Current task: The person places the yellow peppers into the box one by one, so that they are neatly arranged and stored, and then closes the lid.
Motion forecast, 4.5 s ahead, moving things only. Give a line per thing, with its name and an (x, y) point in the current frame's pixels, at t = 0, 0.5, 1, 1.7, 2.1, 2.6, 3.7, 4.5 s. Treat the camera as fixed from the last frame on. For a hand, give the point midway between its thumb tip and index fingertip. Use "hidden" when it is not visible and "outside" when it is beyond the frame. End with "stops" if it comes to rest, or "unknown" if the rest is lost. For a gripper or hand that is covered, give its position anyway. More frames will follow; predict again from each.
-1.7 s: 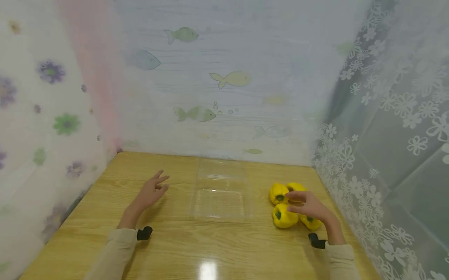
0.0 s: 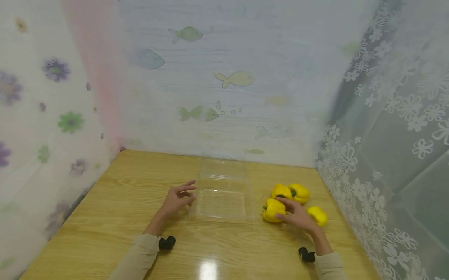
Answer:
yellow bell pepper: (274, 210) (273, 209) (273, 209) (272, 206) (272, 203) (271, 199) (265, 193) (257, 189)
right hand: (273, 206) (272, 207) (271, 207) (271, 204) (271, 201) (270, 198) (263, 191) (256, 188)

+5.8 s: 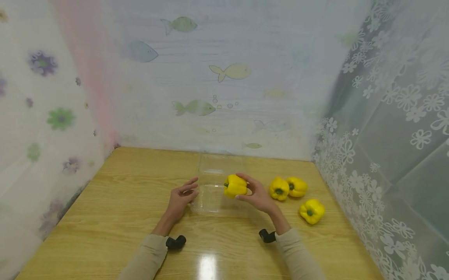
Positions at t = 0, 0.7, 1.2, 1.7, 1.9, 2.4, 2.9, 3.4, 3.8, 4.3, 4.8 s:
yellow bell pepper: (236, 186) (228, 184) (223, 183) (217, 184) (215, 183) (211, 187) stops
right hand: (234, 185) (226, 182) (220, 181) (215, 182) (213, 182) (209, 185) (209, 184) stops

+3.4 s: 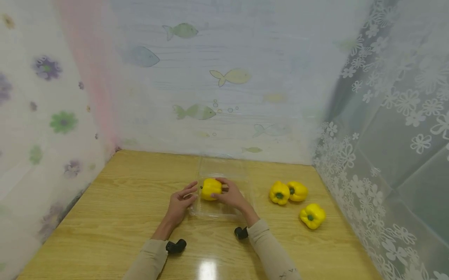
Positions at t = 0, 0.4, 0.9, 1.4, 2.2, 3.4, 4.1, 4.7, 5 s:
yellow bell pepper: (279, 194) (279, 194) (279, 194) (279, 194) (279, 194) (279, 194) (279, 194) (265, 196) (265, 196)
right hand: (211, 186) (209, 185) (210, 185) (211, 185) (216, 187) (261, 170) (270, 183) (268, 191) (266, 191)

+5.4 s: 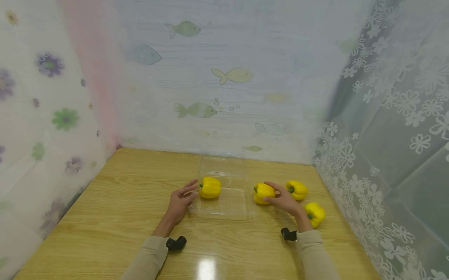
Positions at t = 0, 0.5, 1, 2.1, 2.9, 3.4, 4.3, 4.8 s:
yellow bell pepper: (264, 194) (263, 193) (264, 193) (266, 190) (267, 186) (264, 184) (257, 184) (252, 187)
right hand: (263, 190) (261, 191) (262, 191) (264, 188) (266, 185) (263, 183) (257, 185) (252, 185)

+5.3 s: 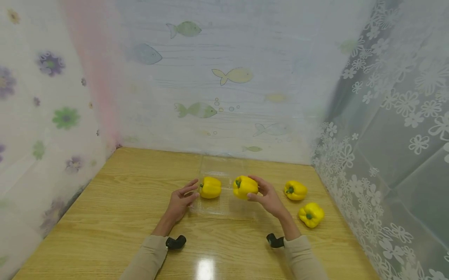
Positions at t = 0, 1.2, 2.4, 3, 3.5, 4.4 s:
yellow bell pepper: (246, 187) (236, 186) (233, 187) stops
right hand: (245, 185) (233, 182) stops

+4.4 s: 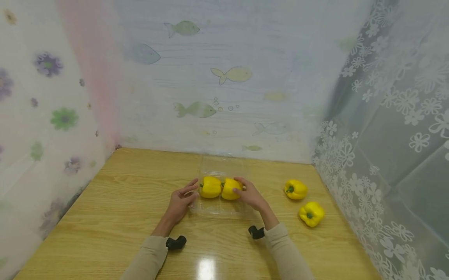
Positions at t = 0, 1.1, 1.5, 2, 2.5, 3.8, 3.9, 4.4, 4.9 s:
yellow bell pepper: (311, 214) (311, 214) (311, 214) (311, 214) (311, 214) (306, 214) (304, 214) (295, 210) (288, 210)
right hand: (231, 184) (236, 187) (244, 190) (258, 191) (279, 191) (307, 206) (307, 206) (297, 205) (291, 207)

